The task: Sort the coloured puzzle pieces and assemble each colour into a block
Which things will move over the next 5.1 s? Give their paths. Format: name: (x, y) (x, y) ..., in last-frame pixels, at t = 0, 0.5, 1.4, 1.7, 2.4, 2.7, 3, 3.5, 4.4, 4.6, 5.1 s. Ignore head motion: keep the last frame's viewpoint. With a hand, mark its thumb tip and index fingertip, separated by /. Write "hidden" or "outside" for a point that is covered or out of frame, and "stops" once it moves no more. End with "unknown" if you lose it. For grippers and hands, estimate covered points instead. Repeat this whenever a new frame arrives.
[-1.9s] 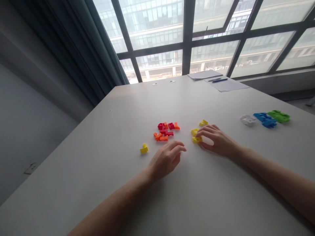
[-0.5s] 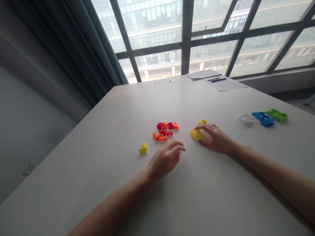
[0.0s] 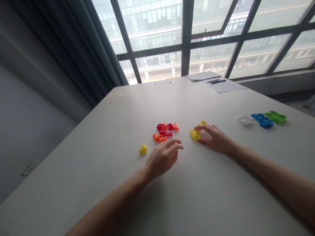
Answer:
yellow puzzle piece: (143, 150) (143, 150) (159, 141) (183, 144) (202, 123) (202, 122) (201, 123) (199, 127) (195, 129) stops
left hand: (176, 150)/(183, 149) (148, 151)/(147, 143) (160, 146)/(158, 142) (183, 149)/(176, 143) (179, 152)/(182, 148) (179, 153)/(184, 149) (186, 153)/(190, 143) (195, 147)/(200, 138) stops
right hand: (199, 139)/(194, 130) (199, 139)/(192, 132) (201, 135)/(195, 128) (191, 146)/(189, 144) (205, 125)/(205, 125) (205, 123)/(206, 124) (204, 124)/(203, 125) (203, 127)/(201, 127) (200, 130)/(198, 129) (202, 129)/(197, 125) (201, 131)/(196, 127)

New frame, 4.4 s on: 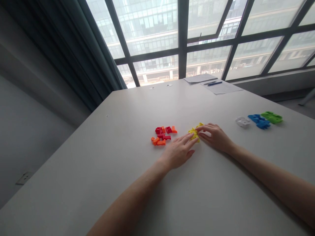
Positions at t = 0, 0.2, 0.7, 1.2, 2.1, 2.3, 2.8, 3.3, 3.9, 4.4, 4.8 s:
yellow puzzle piece: (200, 125) (200, 125) (200, 125) (199, 127) (198, 132) (194, 140) (192, 141) (189, 137) (194, 147) (194, 145) (193, 143)
left hand: (194, 151)/(198, 140) (194, 151)/(198, 140) (194, 151)/(198, 139) (194, 151)/(198, 139) (189, 141)/(190, 132) (191, 143)/(191, 137) (192, 143)/(190, 135) (191, 141)/(187, 135) (194, 152)/(190, 145) (193, 151)/(188, 144) (193, 149)/(188, 143)
right hand: (198, 133)/(196, 132) (200, 132)/(195, 128) (199, 133)/(194, 130) (200, 133)/(195, 127) (197, 133)/(199, 131) (193, 140)/(194, 138) (196, 139)/(192, 138) (195, 142)/(190, 137) (202, 129)/(199, 128) (198, 134)/(194, 129) (196, 135)/(193, 130)

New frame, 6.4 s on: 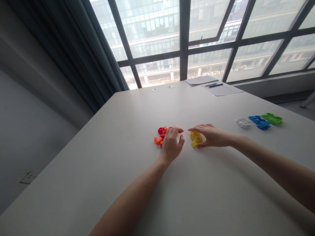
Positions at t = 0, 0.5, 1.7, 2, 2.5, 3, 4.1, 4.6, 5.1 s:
yellow puzzle block: (196, 139) (222, 140) (299, 140) (299, 139) stops
orange puzzle piece: hidden hidden hidden hidden hidden (165, 142) (177, 145) (172, 144) (171, 144)
left hand: (180, 136)/(183, 133) (181, 136)/(184, 134) (181, 136)/(184, 134) (181, 136)/(184, 134) (185, 141)/(191, 140) (165, 144)/(161, 134) (177, 146)/(175, 145) (171, 146)/(171, 144) (160, 141)/(159, 138)
right hand: (197, 146)/(187, 132) (223, 146)/(213, 131) (293, 131)/(283, 128) (297, 129)/(284, 127) (236, 133)/(224, 130) (191, 136)/(186, 137) (182, 146)/(181, 143) (182, 143)/(176, 133) (184, 141)/(178, 135)

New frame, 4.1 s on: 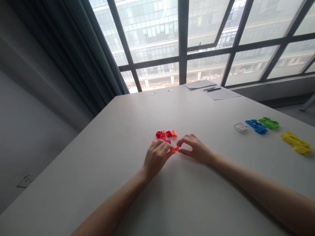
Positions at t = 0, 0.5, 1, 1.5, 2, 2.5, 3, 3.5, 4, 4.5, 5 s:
orange puzzle piece: hidden hidden (157, 144) (164, 143) (159, 142) (157, 144) (157, 145) (156, 145) (156, 141) (171, 151) (173, 148)
orange puzzle piece: (174, 134) (174, 134) (174, 134) (174, 134) (175, 134) (179, 139) (182, 142) (183, 141) (184, 146) stops
left hand: (174, 151)/(173, 150) (169, 150)/(169, 148) (158, 145)/(157, 142) (166, 146)/(162, 140) (160, 143)/(160, 139) (156, 146)/(158, 140) (170, 152)/(170, 150) (157, 146)/(158, 138) (158, 143)/(156, 137) (176, 157)/(171, 148) (171, 152)/(170, 149)
right hand: (179, 151)/(179, 148) (180, 147)/(173, 137) (182, 145)/(176, 139) (182, 144)/(177, 140) (180, 146)/(173, 140) (184, 140)/(183, 144) (182, 145)/(180, 145) (186, 142)/(181, 139) (185, 140)/(181, 139) (174, 153)/(177, 150) (175, 152)/(175, 146)

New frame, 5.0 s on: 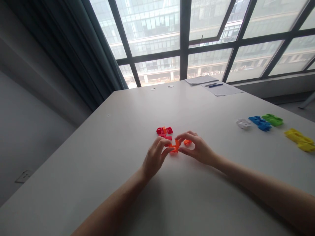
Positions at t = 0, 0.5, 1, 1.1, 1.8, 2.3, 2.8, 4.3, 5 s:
orange puzzle piece: (175, 145) (185, 130) (189, 132) (188, 132) (188, 132) (188, 132) (188, 132) stops
orange puzzle piece: (188, 142) (188, 142) (188, 142) (188, 142) (190, 137) (191, 136) (190, 136) (194, 135) (196, 133)
left hand: (172, 148)/(171, 146) (173, 149)/(174, 143) (176, 152)/(179, 150) (176, 152)/(179, 150) (175, 152)/(178, 149) (175, 152)/(178, 149) (175, 151)/(178, 149) (176, 151)/(179, 149) (186, 137)/(191, 129)
right hand: (177, 149)/(176, 142) (188, 134)/(186, 129) (191, 133)/(189, 130) (192, 133)/(189, 128) (190, 137)/(189, 136) (192, 139)/(192, 136) (192, 137)/(191, 135) (195, 136)/(194, 135) (196, 132)/(196, 130)

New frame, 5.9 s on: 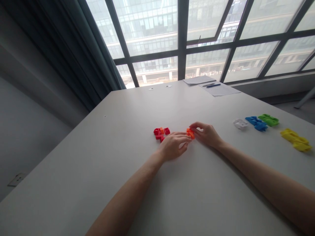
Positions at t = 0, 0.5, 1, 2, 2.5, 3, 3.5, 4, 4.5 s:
left hand: (187, 144)/(194, 142) (182, 138)/(187, 132) (185, 140)/(189, 132) (185, 139)/(188, 135) (184, 141)/(185, 131) (184, 140)/(185, 130) (183, 139)/(185, 130) (184, 139)/(186, 130) (179, 151)/(175, 144)
right hand: (192, 129)/(190, 129) (194, 130)/(188, 127) (191, 134)/(189, 129) (192, 133)/(190, 128) (193, 137)/(188, 128) stops

